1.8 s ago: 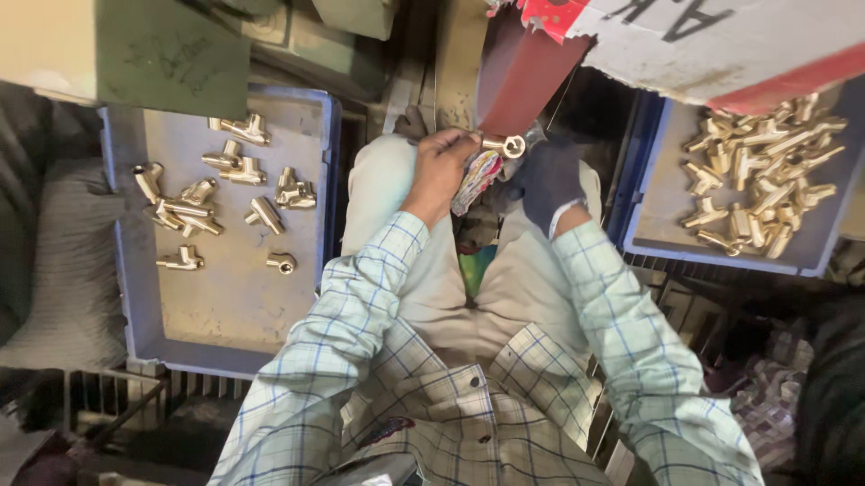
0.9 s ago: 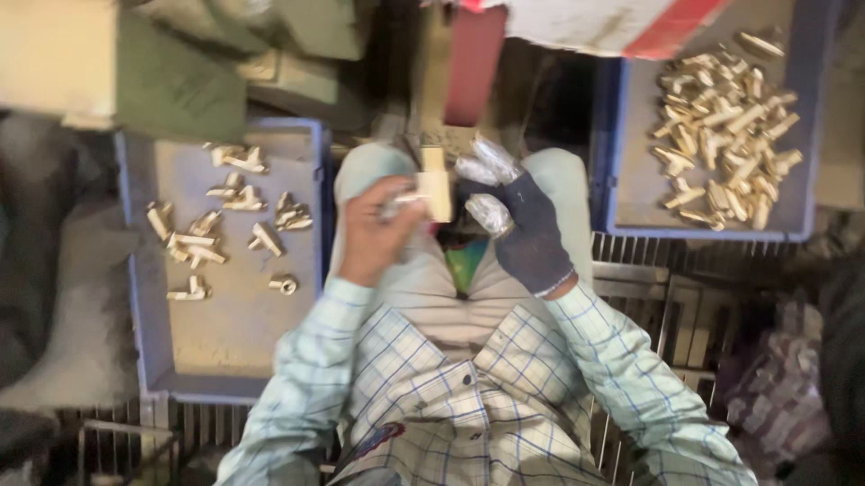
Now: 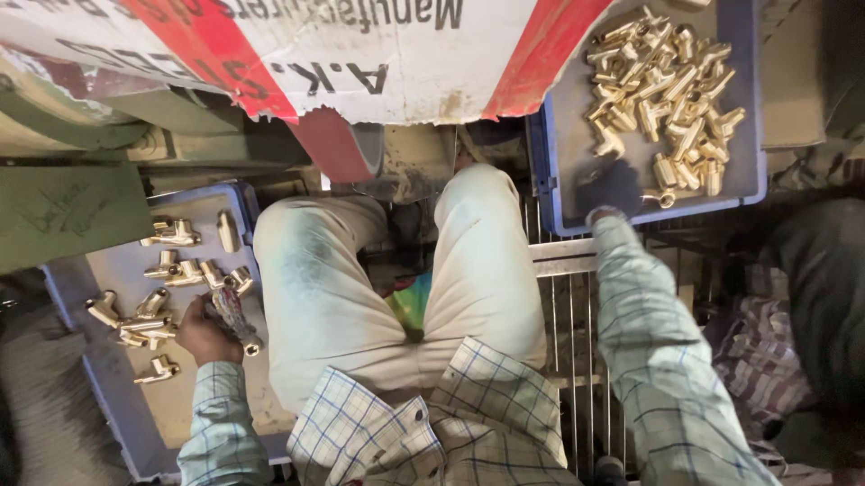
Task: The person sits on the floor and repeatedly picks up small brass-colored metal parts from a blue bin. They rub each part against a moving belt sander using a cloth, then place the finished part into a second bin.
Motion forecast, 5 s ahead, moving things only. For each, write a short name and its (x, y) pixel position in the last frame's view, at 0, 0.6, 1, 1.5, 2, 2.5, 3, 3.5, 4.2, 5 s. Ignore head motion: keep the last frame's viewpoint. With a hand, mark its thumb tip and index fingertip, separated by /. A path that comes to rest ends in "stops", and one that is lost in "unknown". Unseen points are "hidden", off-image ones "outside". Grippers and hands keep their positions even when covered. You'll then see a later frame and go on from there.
patterned cloth rag: (232, 313) (264, 264) (376, 331) (363, 290) (363, 232) (365, 225) (344, 279) (362, 249) (360, 229) (359, 245)
brass tee fitting: (602, 202) (576, 236) (404, 290) (385, 255) (375, 189) (387, 187) (381, 236) (382, 203) (379, 188) (391, 189)
left hand: (194, 296)/(211, 288) (231, 262)/(254, 238) (347, 310)/(378, 295) (349, 266)/(361, 251) (347, 194)/(360, 195) (351, 189)/(360, 191) (340, 259)/(339, 239) (346, 211)/(357, 214) (347, 193)/(359, 195) (340, 212)/(349, 208)
right hand: (587, 175)/(608, 169) (628, 242)/(574, 215) (383, 353)/(381, 289) (379, 282)/(378, 246) (380, 203)/(374, 176) (401, 182)/(389, 182) (383, 231)/(374, 217) (387, 227)/(377, 195) (374, 205)/(387, 186) (384, 165)/(380, 192)

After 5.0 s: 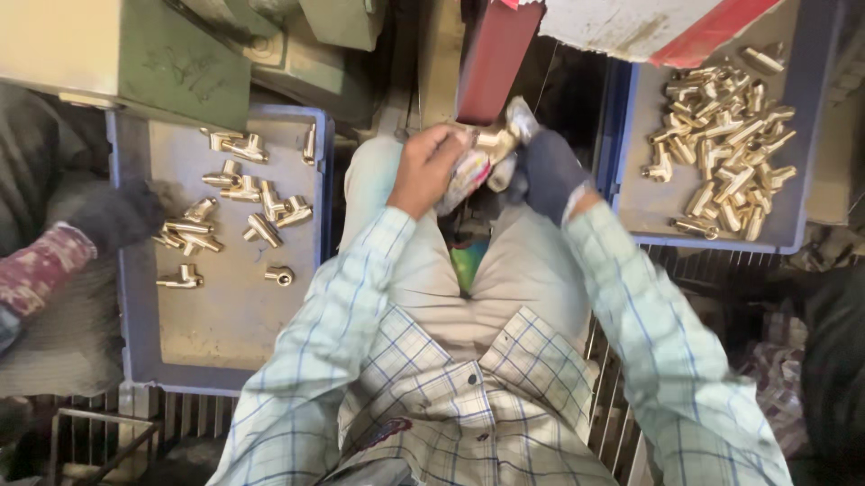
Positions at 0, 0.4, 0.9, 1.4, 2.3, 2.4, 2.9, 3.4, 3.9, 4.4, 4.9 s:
patterned cloth rag: (465, 178) (462, 222) (276, 232) (296, 203) (436, 223) (457, 231) (454, 230) (452, 181) (451, 178) (444, 187) (451, 200)
brass tee fitting: (496, 142) (499, 200) (258, 194) (300, 183) stops
brass tee fitting: (658, 165) (658, 165) hidden hidden (597, 223) (577, 217) (483, 196) (474, 144) (473, 152) (481, 161) (480, 170)
left hand: (461, 140)/(466, 141) (497, 234)/(475, 192) (261, 199)/(266, 205) (267, 173)/(281, 175) (412, 193)/(446, 187) (433, 203)/(460, 191) (450, 193)/(459, 192) (449, 146)/(457, 150) (450, 139)/(457, 145) (457, 157)/(451, 149) (450, 165)/(456, 174)
right hand: (515, 108)/(497, 135) (516, 215)/(526, 169) (646, 178)/(645, 156) (638, 190)/(656, 183) (655, 241)/(583, 199) (579, 235)/(558, 193) (491, 213)/(505, 173) (488, 151)/(491, 131) (495, 132)/(489, 138) (503, 132)/(488, 152) (495, 181)/(496, 146)

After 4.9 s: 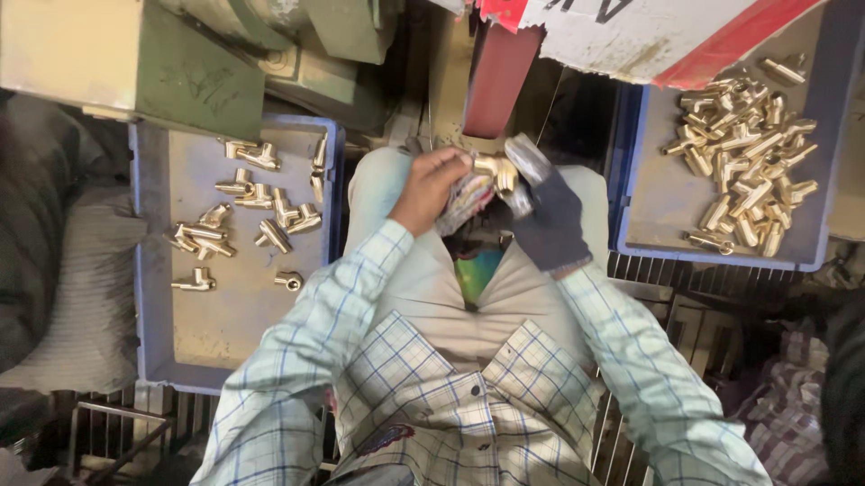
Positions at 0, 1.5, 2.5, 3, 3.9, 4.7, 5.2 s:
patterned cloth rag: (466, 200) (466, 172) (472, 207) (466, 177) (438, 219) (296, 224) (300, 184)
brass tee fitting: (496, 170) (497, 138) (505, 161) (490, 147) (479, 198) (290, 191) (286, 197)
brass tee fitting: (711, 242) (711, 242) (711, 242) (711, 242) (711, 242) (750, 237) (802, 231)
left hand: (466, 165)/(472, 174) (472, 128)/(476, 138) (478, 173)/(480, 179) (465, 139)/(474, 144) (470, 225)/(454, 194) (277, 196)/(283, 202) (267, 167)/(285, 155)
right hand: (511, 182)/(514, 146) (517, 126)/(504, 137) (518, 177)/(527, 142) (509, 129)/(513, 97) (498, 216)/(505, 165) (709, 224)/(726, 226) (845, 229)/(836, 200)

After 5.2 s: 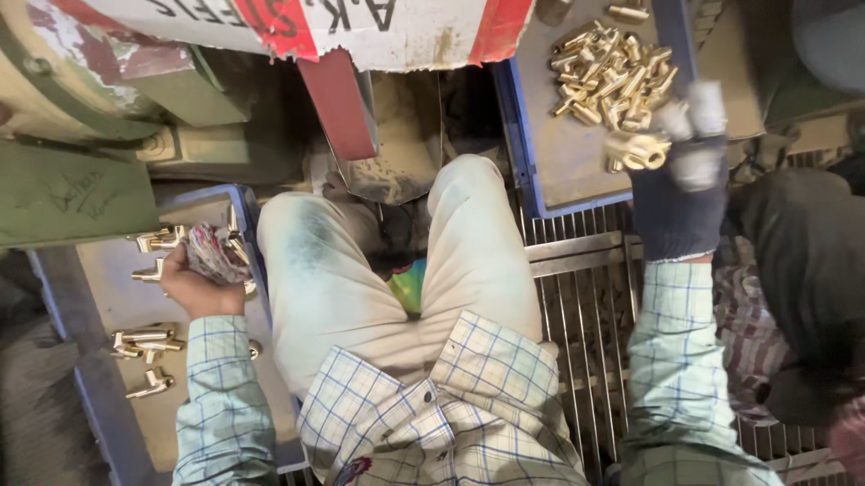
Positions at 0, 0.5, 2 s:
patterned cloth rag: (216, 254) (351, 273) (359, 207)
brass tee fitting: (638, 151) (406, 251) (364, 177)
left hand: (177, 249)/(192, 232) (327, 253)/(353, 242) (344, 171)/(354, 175)
right hand: (646, 141)/(642, 118) (424, 257)/(416, 199) (394, 162)/(384, 165)

